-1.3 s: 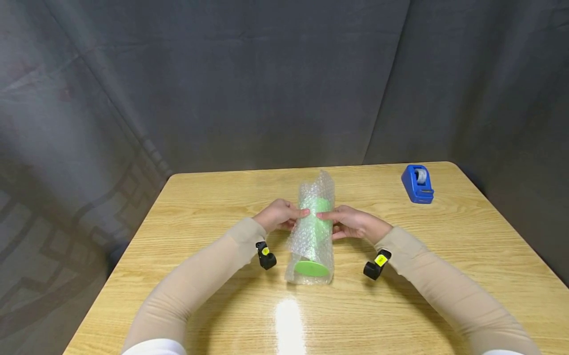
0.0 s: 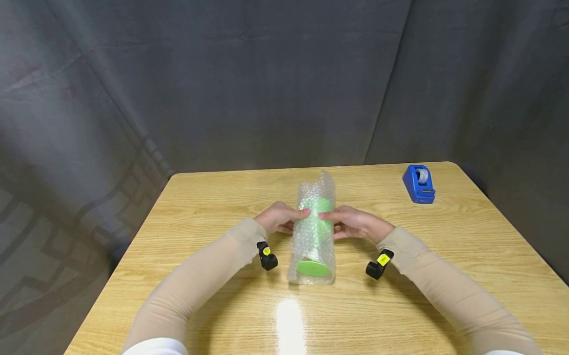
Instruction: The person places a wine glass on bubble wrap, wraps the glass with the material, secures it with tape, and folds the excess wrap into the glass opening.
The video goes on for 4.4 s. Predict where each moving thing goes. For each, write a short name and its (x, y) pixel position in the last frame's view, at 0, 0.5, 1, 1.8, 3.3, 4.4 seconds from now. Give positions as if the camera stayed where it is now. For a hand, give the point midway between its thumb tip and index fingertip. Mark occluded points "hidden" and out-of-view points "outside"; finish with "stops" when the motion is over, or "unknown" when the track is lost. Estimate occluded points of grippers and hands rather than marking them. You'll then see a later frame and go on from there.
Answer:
right hand: (324, 218) (325, 221) (326, 211) (324, 215) (324, 215) (443, 173)

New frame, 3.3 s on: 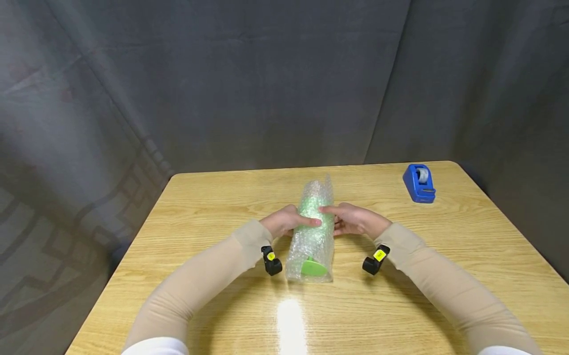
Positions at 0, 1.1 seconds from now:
right hand: (324, 215) (443, 172)

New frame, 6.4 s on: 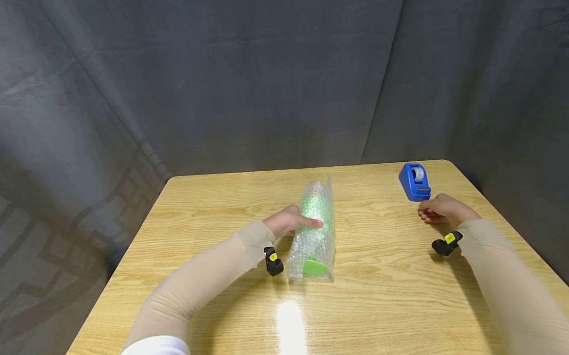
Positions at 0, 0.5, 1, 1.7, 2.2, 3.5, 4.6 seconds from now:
piece of clear tape: (420, 206) (353, 206) (314, 204) (319, 207) (322, 207) hidden hidden
right hand: (423, 213) (359, 207) (316, 205) (324, 207) (322, 211) (315, 215) (320, 210)

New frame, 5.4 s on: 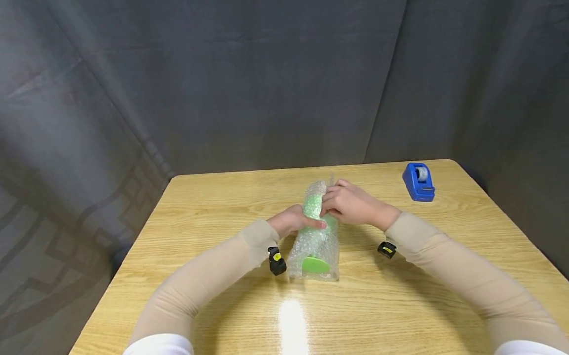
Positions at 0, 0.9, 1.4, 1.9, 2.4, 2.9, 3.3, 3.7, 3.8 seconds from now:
green wine glass: (317, 231) (318, 231) (318, 231) (317, 231) (316, 224) (321, 196) (325, 205) stops
bubble wrap sheet: (317, 229) (317, 229) (318, 229) (316, 229) (316, 221) (322, 186) (326, 196) stops
left hand: (326, 222) (328, 224) (324, 223) (325, 223) (328, 216) (321, 189) (323, 203) stops
right hand: (329, 214) (326, 212) (336, 197) (324, 217) (324, 209) (337, 182) (339, 198) (341, 194) (344, 189)

